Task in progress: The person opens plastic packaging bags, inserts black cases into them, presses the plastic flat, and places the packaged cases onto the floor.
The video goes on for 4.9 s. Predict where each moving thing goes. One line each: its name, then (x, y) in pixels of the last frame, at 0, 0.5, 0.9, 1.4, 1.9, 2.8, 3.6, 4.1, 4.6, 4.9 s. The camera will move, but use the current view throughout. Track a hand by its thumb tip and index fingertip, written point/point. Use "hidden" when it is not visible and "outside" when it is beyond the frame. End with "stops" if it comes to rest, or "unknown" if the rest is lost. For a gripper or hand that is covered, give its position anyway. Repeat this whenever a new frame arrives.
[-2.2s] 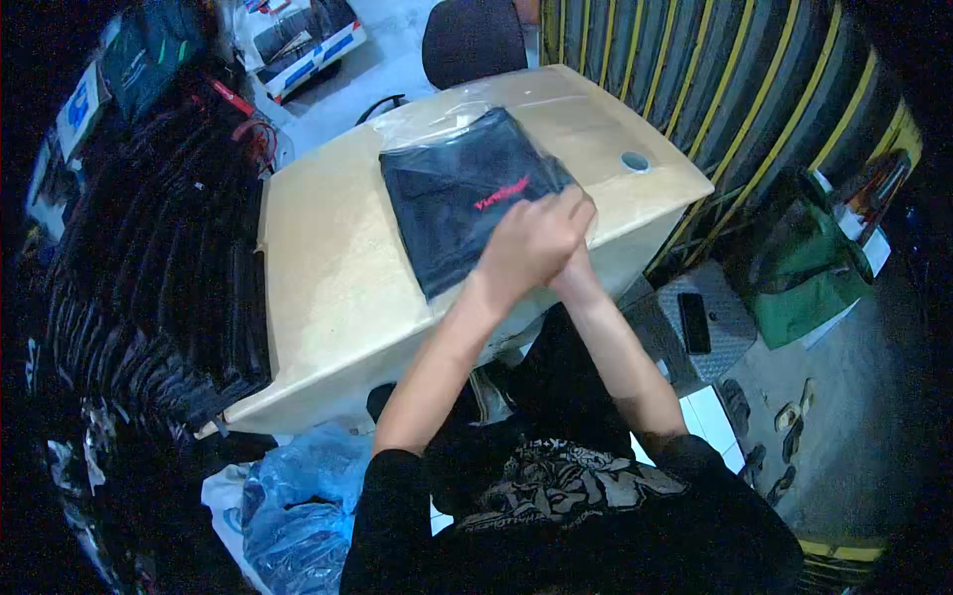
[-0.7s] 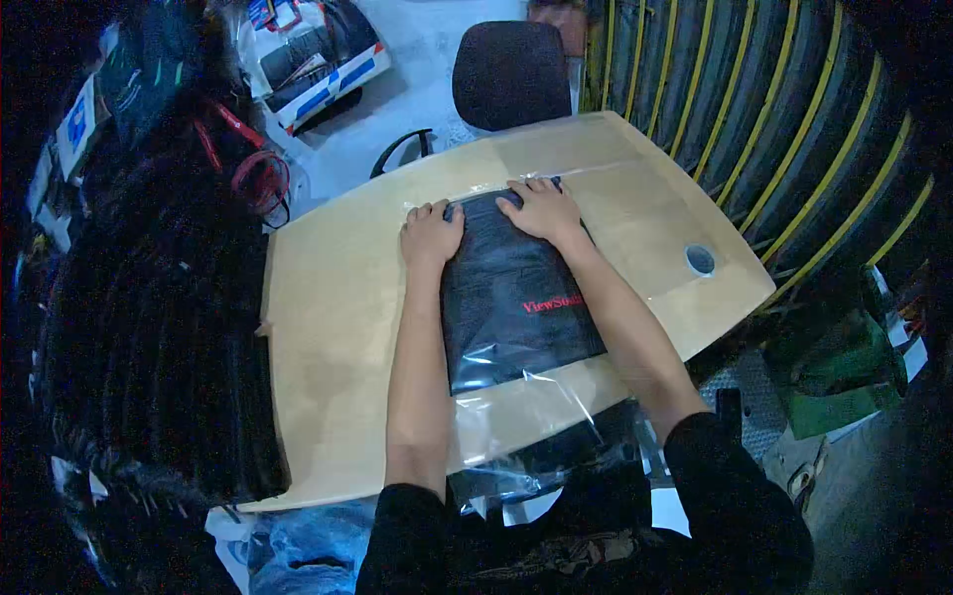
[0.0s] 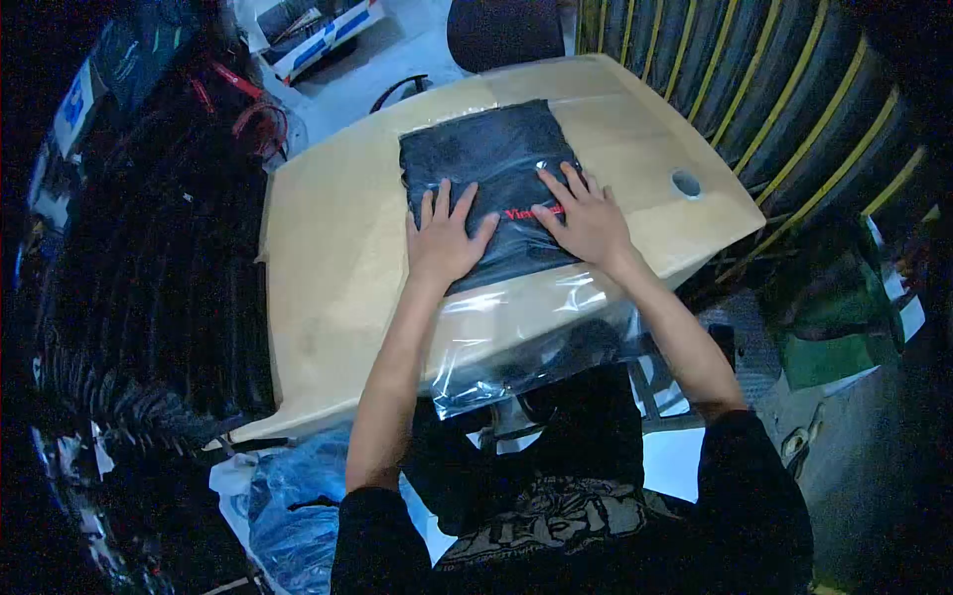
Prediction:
black ViewSonic case: (491, 190) (504, 255) (502, 272) (502, 277) (435, 355) (452, 551) outside outside hidden hidden
clear plastic bag: (506, 241) (507, 273) (508, 298) (511, 307) (454, 364) (475, 546) outside outside hidden hidden
left hand: (494, 219)/(467, 186) (468, 361)/(444, 318) (435, 393)/(437, 396) (447, 400)/(448, 406) (414, 507)/(419, 504) outside outside (412, 548)/(420, 551) (486, 400)/(489, 402) (541, 315)/(542, 314)
right hand: (538, 214)/(545, 173) (608, 329)/(614, 291) (627, 337)/(619, 345) (627, 345)/(620, 363) (572, 401)/(574, 416) (431, 538)/(435, 537) (427, 516)/(428, 518) (469, 441)/(462, 441) (584, 230)/(588, 211) (581, 222)/(587, 219)

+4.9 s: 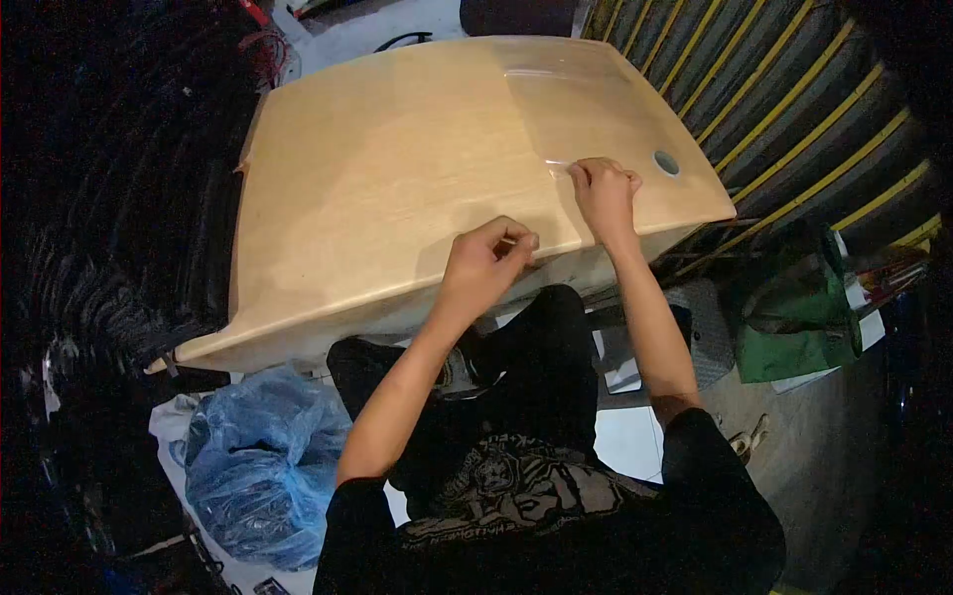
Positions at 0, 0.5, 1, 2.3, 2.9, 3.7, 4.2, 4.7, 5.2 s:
clear plastic bag: (573, 116) (556, 140) (468, 201) (414, 252) (355, 256) (300, 276) (303, 257) (301, 262) (345, 226)
clear plastic bag: hidden (560, 141) (560, 141) (560, 141) (560, 141) (533, 166) (544, 105) (580, 103) (589, 113)
left hand: (529, 238)/(528, 240) (475, 205)/(486, 207) (384, 291)/(378, 295) (485, 264)/(477, 234) (424, 313)/(442, 305) (218, 212)/(279, 168) (209, 168)/(253, 117) (218, 167)/(249, 130) (248, 124)/(279, 99)
right hand: (573, 168)/(578, 168) (522, 231)/(515, 211) (444, 278)/(443, 259) (410, 335)/(386, 324) (416, 400)/(390, 401) (508, 232)/(513, 188) (569, 132)/(595, 120) (598, 130)/(624, 135) (456, 426)/(428, 406)

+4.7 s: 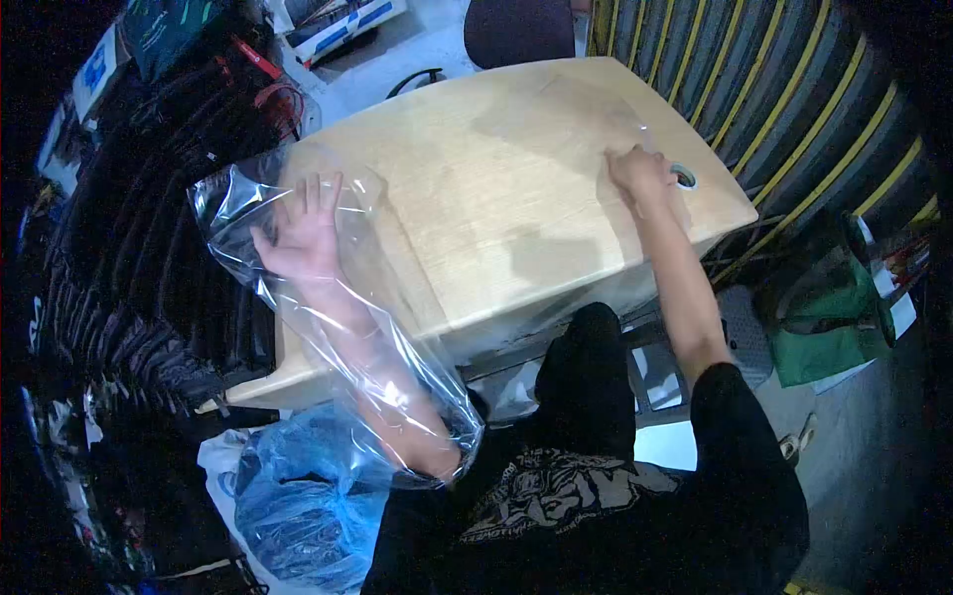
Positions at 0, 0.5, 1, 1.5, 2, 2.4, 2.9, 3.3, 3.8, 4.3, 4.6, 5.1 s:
clear plastic bag: (340, 309) (368, 284) (425, 287) (452, 304) (432, 288) (432, 279) (431, 279) (424, 262) (368, 285) (393, 223) (253, 345) (253, 345)
black ViewSonic case: hidden hidden hidden hidden hidden hidden hidden hidden hidden hidden (39, 262) (67, 251)
left hand: (252, 229)/(277, 191) (274, 191)/(300, 163) (335, 190)/(341, 168) (333, 210)/(329, 188) (340, 182)/(295, 197) (305, 189)/(305, 176) (344, 164)/(328, 156) (366, 131)/(370, 125) (355, 231)/(346, 220) (449, 316)/(419, 273) (410, 333)/(417, 304) (215, 406)/(223, 368)
right hand: (609, 152)/(635, 152) (486, 454)/(461, 437) (446, 202)/(455, 175) (477, 130)/(461, 133) (492, 151)/(437, 126) (458, 140)/(472, 120) (423, 177)/(458, 141) (465, 326)/(488, 268) (426, 275)/(458, 212) (459, 225)/(479, 173) (371, 404)/(365, 374) (64, 296)/(50, 234)

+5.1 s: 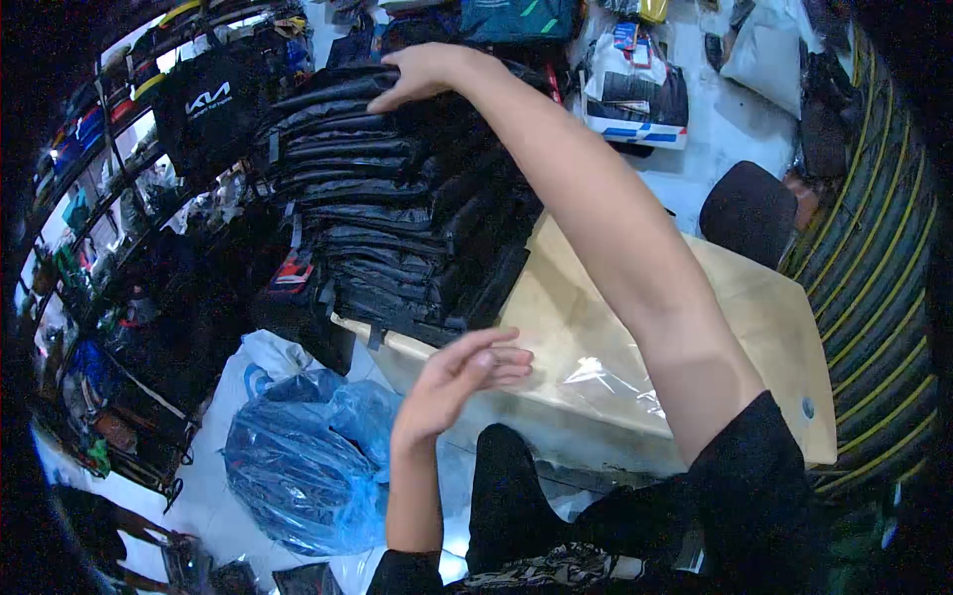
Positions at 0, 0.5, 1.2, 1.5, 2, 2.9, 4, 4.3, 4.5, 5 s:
clear plastic bag: (603, 364) (603, 364) (603, 364) (603, 364) (603, 364) (603, 364) (714, 362) (698, 340) (674, 323) (664, 329)
black ViewSonic case: (395, 86) (392, 91) (428, 211) (486, 289) (612, 332) (793, 353) (715, 476) (698, 451) (685, 431) (667, 417)
left hand: (493, 355)/(513, 332) (303, 166)/(319, 163) (317, 232)/(301, 203) (340, 321)/(335, 276) (574, 310)/(531, 246) (690, 369)/(709, 321) (693, 398)/(702, 389) (695, 404)/(706, 393) (670, 392)/(676, 382) (629, 405)/(629, 393)
right hand: (365, 111)/(383, 52) (388, 95)/(407, 87) (540, 163)/(565, 133) (596, 300)/(590, 255) (712, 305)/(720, 274) (821, 302)/(829, 249) (706, 459)/(746, 393) (703, 412)/(730, 359) (713, 378)/(712, 366) (722, 386)/(711, 383)

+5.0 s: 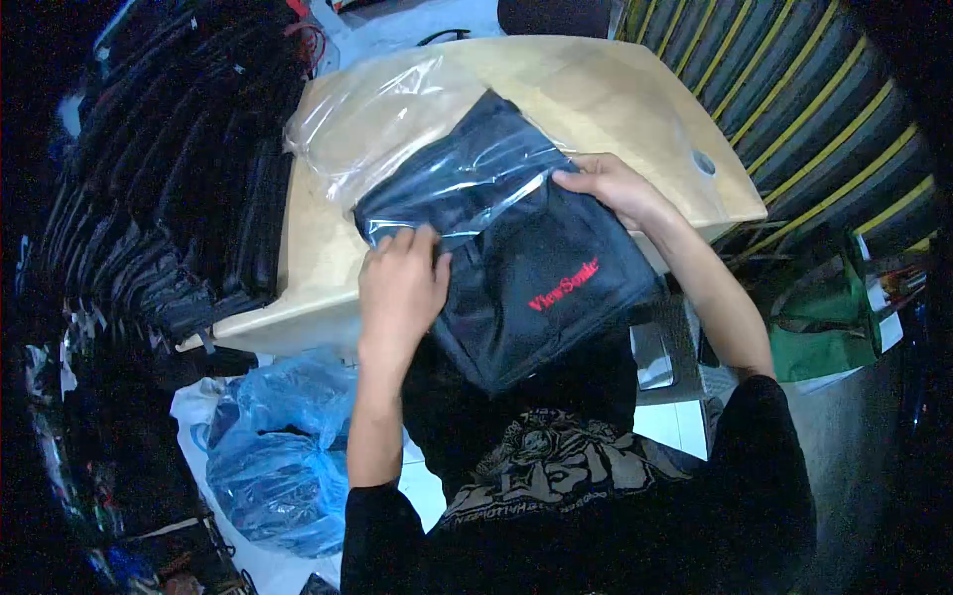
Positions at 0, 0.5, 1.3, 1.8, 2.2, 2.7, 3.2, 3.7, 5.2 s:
clear plastic bag: (417, 149) (412, 155) (497, 203) (490, 221) (477, 214) (462, 208) (426, 232) (453, 200) (469, 215)
black ViewSonic case: (506, 241) (494, 228) (496, 176) (456, 164) (456, 164) (456, 164) (456, 164) (456, 164) (458, 176)
left hand: (437, 255)/(428, 243) (420, 243)/(417, 239) (544, 355)/(567, 331) (481, 306)/(466, 280) (409, 354)/(402, 338) (406, 359)/(388, 353) (358, 356)/(362, 368) (335, 349)/(329, 327) (404, 86)/(386, 82)
right hand: (554, 175)/(544, 177) (662, 274)/(600, 234) (556, 192)/(550, 185) (534, 263)/(515, 266) (509, 253)/(488, 244) (486, 253)/(473, 235) (485, 246)/(464, 239) (548, 393)/(507, 371) (444, 82)/(467, 69)

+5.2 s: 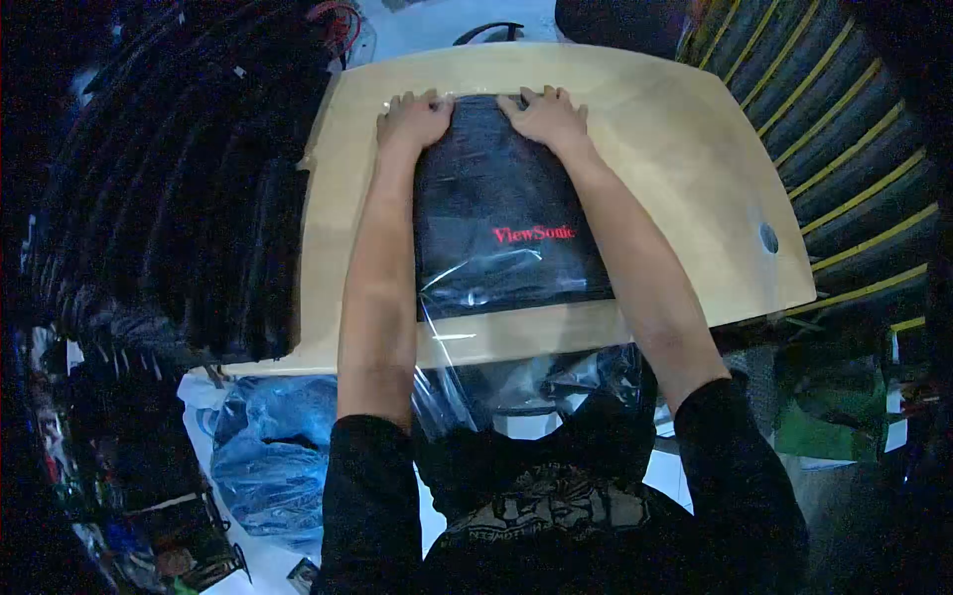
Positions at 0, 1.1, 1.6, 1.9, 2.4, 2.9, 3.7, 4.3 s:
clear plastic bag: (511, 253) (512, 266) (528, 299) (525, 316) (526, 300) (525, 307) (518, 299) (510, 299)
black ViewSonic case: (503, 208) (502, 204) (520, 250) (519, 257) (515, 251) (516, 265) (510, 255) (501, 251)
left hand: (449, 95)/(427, 86) (480, 185)/(452, 148) (426, 373)/(385, 340) (413, 383)/(412, 373) (429, 381)/(439, 379) (435, 382)/(444, 386) (419, 384)/(436, 387) (416, 378)/(432, 378)
right hand: (499, 97)/(526, 81) (516, 209)/(531, 159) (641, 334)/(665, 300) (645, 339)/(637, 341) (639, 340)/(627, 345) (638, 351)/(621, 363) (635, 346)/(616, 356) (640, 340)/(616, 346)

